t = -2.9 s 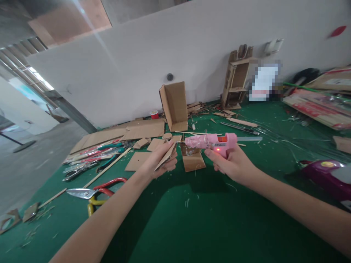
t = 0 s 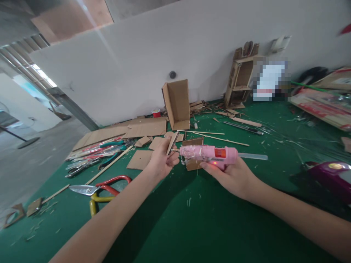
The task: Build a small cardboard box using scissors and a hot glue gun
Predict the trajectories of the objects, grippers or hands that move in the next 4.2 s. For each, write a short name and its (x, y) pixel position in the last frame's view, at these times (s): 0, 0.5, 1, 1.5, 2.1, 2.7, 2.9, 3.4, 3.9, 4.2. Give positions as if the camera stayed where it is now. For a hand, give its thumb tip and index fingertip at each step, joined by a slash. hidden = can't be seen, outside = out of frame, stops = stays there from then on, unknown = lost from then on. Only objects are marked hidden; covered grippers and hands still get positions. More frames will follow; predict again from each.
pink hot glue gun: (212, 154) (211, 157) (216, 150) (220, 143) (225, 127) (212, 132) stops
printed cardboard square with hole: (173, 142) (173, 142) (173, 144) (173, 144) (176, 145) (180, 147) (183, 148) (187, 136) (174, 123) (189, 137)
right hand: (201, 163)/(201, 169) (200, 166)/(199, 171) (205, 158)/(213, 168) (205, 153)/(216, 163) (218, 137)/(226, 145) (210, 140)/(218, 144) (222, 148)/(238, 147) (203, 187)/(221, 203) (185, 241)/(195, 245) (191, 217)/(177, 209)

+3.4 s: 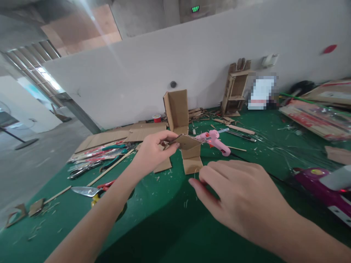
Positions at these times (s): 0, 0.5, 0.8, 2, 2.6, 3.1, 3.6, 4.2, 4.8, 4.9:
printed cardboard square with hole: (186, 142) (176, 130) (188, 143) (213, 147) (202, 152) (199, 152) stops
left hand: (179, 145)/(182, 142) (172, 136)/(170, 138) (185, 145)/(181, 145) (187, 157)/(185, 146) (181, 158)/(177, 163) (181, 158)/(177, 163) (181, 158)/(177, 163) (181, 158)/(182, 160) (183, 159)/(186, 156) (183, 159)/(187, 156)
right hand: (197, 181)/(211, 194) (183, 229)/(191, 233) (188, 207)/(177, 200) (219, 150)/(222, 151) (209, 155)/(211, 156) (205, 155)/(207, 155) (204, 155)/(206, 156) stops

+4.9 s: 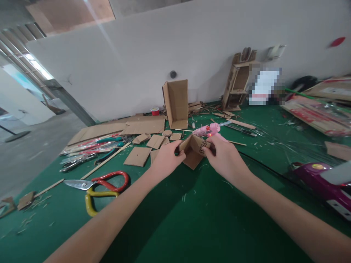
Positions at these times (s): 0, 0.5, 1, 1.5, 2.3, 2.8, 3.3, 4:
printed cardboard square with hole: (199, 144) (198, 144) (199, 145) (198, 145) (193, 147) (191, 148) (186, 134) hidden
L-shaped cardboard box assembly: (190, 153) (190, 153) (190, 153) (190, 153) (187, 158) (188, 160) (188, 146) (198, 151)
left hand: (182, 151)/(186, 148) (183, 152)/(185, 152) (184, 153)/(186, 150) (184, 154)/(186, 150) (190, 162)/(188, 131) (185, 167)/(188, 135) (190, 162)/(178, 118) (169, 127)/(167, 121)
right hand: (205, 148)/(207, 151) (205, 148)/(205, 148) (205, 147)/(206, 149) (205, 146)/(206, 149) (200, 150)/(199, 150) (201, 149)/(197, 149) (197, 151)/(196, 146) (206, 138)/(203, 145)

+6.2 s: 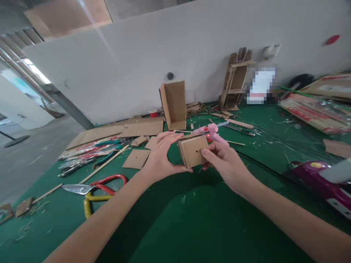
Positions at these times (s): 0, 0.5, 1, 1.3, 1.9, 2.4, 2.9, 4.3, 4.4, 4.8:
printed cardboard square with hole: (190, 137) (190, 137) (191, 146) (192, 152) (193, 158) (194, 153) (191, 151) (180, 129) (171, 128) (173, 129)
L-shaped cardboard box assembly: (192, 152) (192, 153) (187, 150) (185, 148) (191, 151) (185, 150) (184, 146) (171, 129) (163, 125) (165, 127)
right hand: (199, 149)/(203, 155) (199, 148)/(203, 155) (207, 142)/(202, 145) (197, 152)/(198, 145) (196, 156)/(196, 149) (197, 154)/(198, 149) (199, 154)/(200, 146) (192, 171)/(187, 162) (189, 175)/(184, 166) (163, 175)/(160, 165)

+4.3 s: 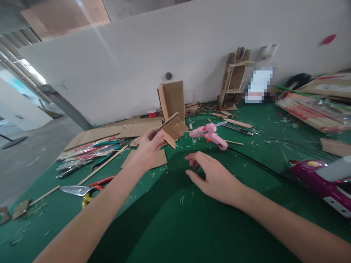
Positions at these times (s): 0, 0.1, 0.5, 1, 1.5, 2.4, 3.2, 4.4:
printed cardboard square with hole: (178, 129) (169, 128) (171, 129) (168, 131) (165, 134) (175, 141) hidden (191, 160)
L-shaped cardboard box assembly: (169, 129) (161, 126) (163, 127) (169, 132) (159, 131) (176, 149) (176, 153) (186, 160)
cardboard square with hole: (159, 159) (159, 159) (155, 159) (163, 163) (180, 151) (188, 144) (189, 151) (199, 146)
left hand: (166, 133)/(165, 131) (160, 130)/(157, 125) (163, 136)/(156, 122) (170, 147)/(161, 131) (157, 135)/(153, 130) (176, 166)/(177, 140) (175, 171)/(180, 136) (186, 167)/(184, 132)
right hand: (190, 171)/(185, 163) (187, 176)/(182, 166) (161, 175)/(158, 165) (164, 180)/(170, 157) (188, 153)/(191, 158) (190, 156)/(190, 160) (188, 166)/(190, 158) (192, 147)/(186, 143)

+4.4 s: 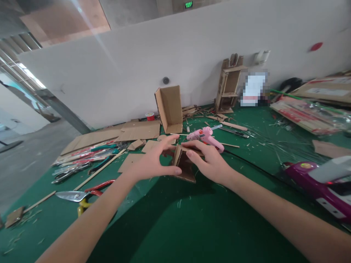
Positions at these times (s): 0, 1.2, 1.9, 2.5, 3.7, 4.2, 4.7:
printed cardboard square with hole: (186, 164) (186, 160) (181, 150) hidden hidden hidden hidden
L-shaped cardboard box assembly: (182, 164) (181, 166) (172, 158) (166, 154) (167, 155) stops
cardboard square with hole: (192, 151) (193, 150) (196, 144) (177, 153) (181, 153) stops
left hand: (182, 171)/(180, 136) (177, 169)/(181, 147) (173, 170)/(174, 135) (178, 170)/(174, 133) (173, 164)/(177, 138) stops
right hand: (187, 152)/(182, 147) (191, 152)/(185, 149) (195, 151)/(191, 145) (182, 155)/(187, 158) (182, 154)/(185, 162) (180, 156)/(186, 164) (180, 157)/(185, 164)

